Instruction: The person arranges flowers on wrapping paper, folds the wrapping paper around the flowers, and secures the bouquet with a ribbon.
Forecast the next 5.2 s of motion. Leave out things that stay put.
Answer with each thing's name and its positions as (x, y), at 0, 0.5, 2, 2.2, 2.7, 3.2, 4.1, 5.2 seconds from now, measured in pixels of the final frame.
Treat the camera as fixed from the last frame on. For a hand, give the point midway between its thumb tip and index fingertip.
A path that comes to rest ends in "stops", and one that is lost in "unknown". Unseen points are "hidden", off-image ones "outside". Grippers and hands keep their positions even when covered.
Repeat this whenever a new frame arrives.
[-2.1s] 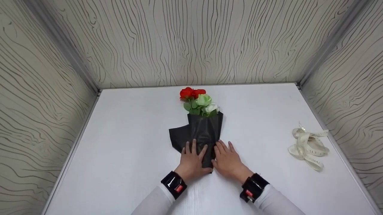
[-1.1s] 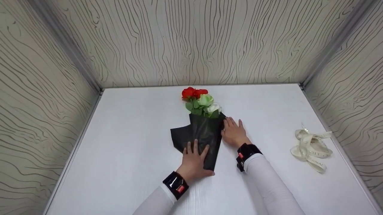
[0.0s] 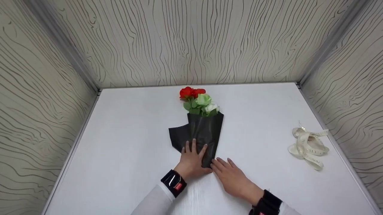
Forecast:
left hand: (214, 162) (213, 162) (213, 161) (209, 156) (199, 159) (196, 162) (186, 166) (178, 163)
right hand: (221, 176) (221, 163) (225, 134) (220, 143) (208, 162) (203, 166) stops

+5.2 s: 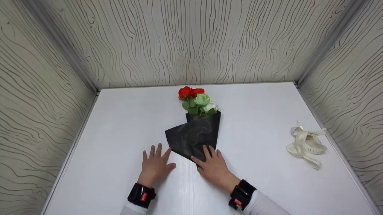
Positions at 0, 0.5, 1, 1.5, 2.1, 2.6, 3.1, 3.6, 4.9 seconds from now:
flower bouquet in black wrapping paper: (200, 126) (218, 118) (226, 110) stops
right hand: (200, 167) (216, 154) (228, 144) (228, 140) (230, 139) (233, 140) (236, 142) (234, 146) (243, 146)

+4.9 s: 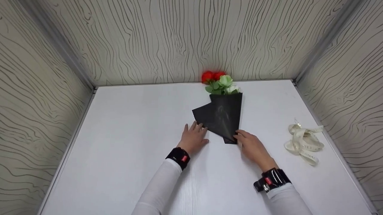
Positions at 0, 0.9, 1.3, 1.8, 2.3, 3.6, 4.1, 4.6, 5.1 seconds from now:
cream printed ribbon: (303, 142) (303, 142) (303, 142) (303, 142) (306, 140) (270, 143) (262, 144) (259, 145) (219, 130)
right hand: (242, 144) (244, 151) (244, 151) (254, 145) (289, 139) (236, 132) (222, 139) (224, 137) (233, 134)

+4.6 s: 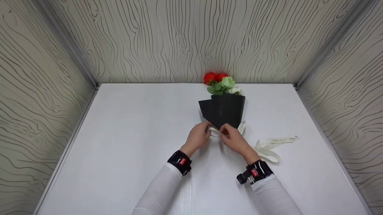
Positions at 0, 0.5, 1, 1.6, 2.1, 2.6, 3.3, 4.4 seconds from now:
cream printed ribbon: (259, 147) (220, 131) (199, 135) (169, 126) (160, 121) (167, 125) (177, 138) (183, 132)
left hand: (216, 133) (204, 134) (177, 142) (136, 130) (101, 120) (115, 139) (158, 138) (153, 135)
right hand: (224, 138) (233, 135) (232, 136) (236, 132) (244, 127) (253, 123) (219, 135) (238, 126)

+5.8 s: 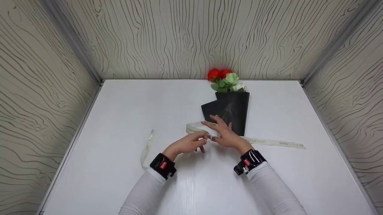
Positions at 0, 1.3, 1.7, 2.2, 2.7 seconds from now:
cream printed ribbon: (197, 129) (210, 130) (210, 128) (210, 126) (209, 124)
left hand: (211, 146) (194, 137) (184, 141) (172, 137) (151, 134)
right hand: (211, 136) (226, 129) (230, 127) (238, 123) (242, 124)

